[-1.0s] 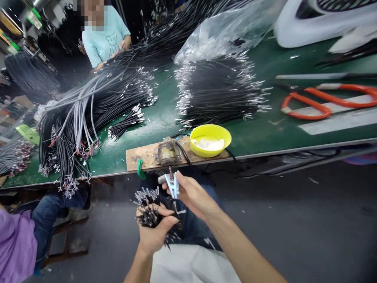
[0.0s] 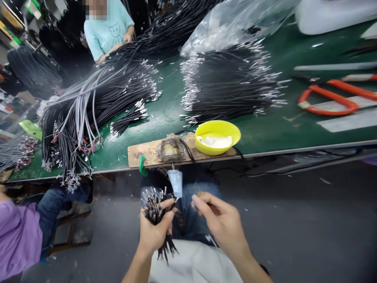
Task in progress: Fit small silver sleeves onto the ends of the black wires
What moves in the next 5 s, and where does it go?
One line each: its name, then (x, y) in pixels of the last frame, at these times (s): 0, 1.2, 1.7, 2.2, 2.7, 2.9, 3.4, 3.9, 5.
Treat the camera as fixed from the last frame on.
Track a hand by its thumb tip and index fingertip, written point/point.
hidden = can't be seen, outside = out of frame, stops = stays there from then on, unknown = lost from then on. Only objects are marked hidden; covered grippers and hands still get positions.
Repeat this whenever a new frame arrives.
bundle of black wires: (158, 219) (166, 227) (161, 216) (153, 209) (157, 207) (157, 208) (161, 224) (156, 214) (147, 205)
left hand: (174, 208)/(173, 200) (177, 212)/(178, 223) (182, 213)/(180, 215) (175, 205)/(170, 207) (179, 201)/(174, 208) (177, 203)/(173, 208) (169, 214)/(167, 223) (171, 210)/(171, 218) (163, 195)/(158, 204)
right hand: (191, 196)/(200, 215) (178, 202)/(182, 211) (182, 205)/(182, 210) (173, 171)/(173, 186) (173, 170)/(177, 184) (174, 169)/(175, 185) (175, 214)/(172, 216) (175, 209)/(180, 217) (177, 182)/(165, 191)

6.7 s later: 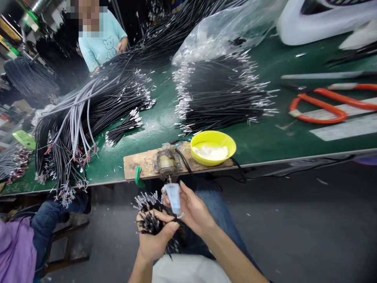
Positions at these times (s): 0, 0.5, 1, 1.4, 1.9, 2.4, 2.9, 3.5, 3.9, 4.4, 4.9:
bundle of black wires: (153, 221) (159, 238) (168, 254) (168, 245) (164, 243) (162, 243) (164, 247) (164, 246) (163, 239) (158, 239) (154, 233)
left hand: (175, 219)/(171, 221) (174, 232)/(174, 222) (177, 244)/(180, 251) (185, 241)/(177, 248) (180, 233)/(174, 241) (172, 229)/(171, 239) (172, 228)/(171, 242) (172, 230)/(177, 242) (172, 221)/(173, 233) (173, 224)/(172, 237) (176, 233)/(171, 235)
right hand: (179, 182)/(168, 192) (181, 213)/(183, 222) (176, 230)/(174, 233) (172, 230)/(174, 241) (171, 222)/(175, 233) (171, 223)/(175, 236) (175, 224)/(179, 241) (173, 225)/(177, 233) (181, 229)/(175, 235) (176, 221)/(177, 231) (177, 206)/(179, 216)

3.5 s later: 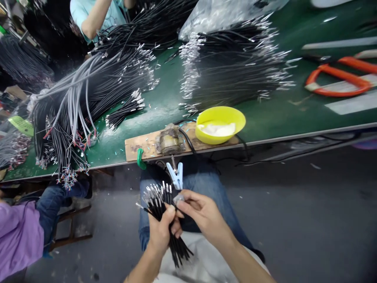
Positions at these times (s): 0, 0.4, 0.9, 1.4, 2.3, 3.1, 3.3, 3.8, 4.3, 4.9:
bundle of black wires: (165, 219) (164, 213) (159, 213) (155, 208) (153, 203) (163, 217) (167, 219) (166, 221) (162, 218) (159, 218)
left hand: (173, 205)/(177, 216) (173, 196)/(173, 208) (174, 199)/(173, 211) (177, 206)/(171, 209) (176, 198)/(174, 201) (181, 210)/(175, 215) (190, 216)/(180, 218) (178, 208)/(177, 217) (173, 204)/(173, 215) (169, 202)/(168, 216)
right hand: (174, 200)/(178, 207) (182, 203)/(176, 208) (177, 197)/(177, 205) (180, 182)/(180, 192) (182, 165)/(168, 177) (173, 201)/(169, 200) (174, 205)/(172, 209) (175, 198)/(180, 209) (173, 199)/(176, 209) (174, 202)/(173, 212)

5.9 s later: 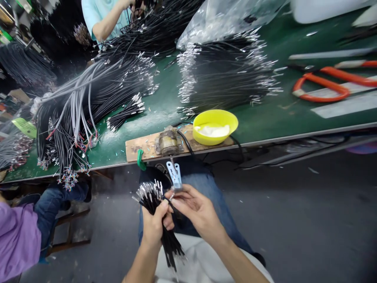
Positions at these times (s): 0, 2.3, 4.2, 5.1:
left hand: (165, 198)/(168, 210) (171, 209)/(168, 214) (169, 200)/(166, 207) (168, 196)/(164, 206)
right hand: (171, 199)/(172, 193) (175, 206)/(181, 213) (178, 196)/(179, 205) (178, 194)/(176, 202)

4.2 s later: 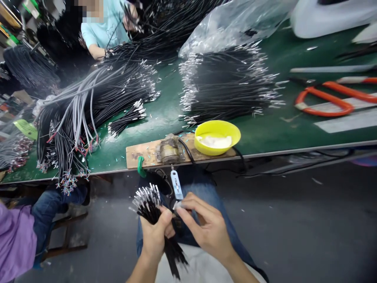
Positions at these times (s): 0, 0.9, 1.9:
bundle of black wires: (156, 221) (157, 221) (145, 207)
left hand: (169, 210)/(166, 217) (168, 206)/(164, 215) (171, 205)/(170, 209)
right hand: (179, 206)/(180, 216) (178, 204)/(176, 212) (175, 166)/(168, 180)

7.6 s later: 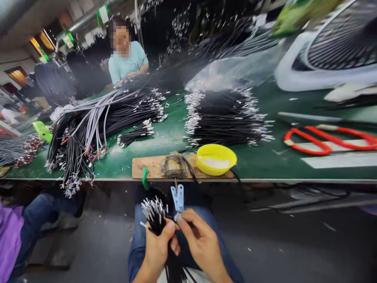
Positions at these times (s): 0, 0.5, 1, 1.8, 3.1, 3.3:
bundle of black wires: (161, 230) (164, 232) (159, 224) (158, 217) (158, 235) (165, 238)
left hand: (173, 219)/(174, 226) (174, 218)/(178, 233) (183, 226)/(181, 237) (179, 215)/(174, 221) (173, 227)/(172, 225) (184, 233)/(179, 241)
right hand: (176, 215)/(178, 227) (176, 214)/(181, 225) (182, 221)/(180, 227) (182, 181)/(172, 196) (179, 217)/(179, 223) (174, 222)/(172, 222)

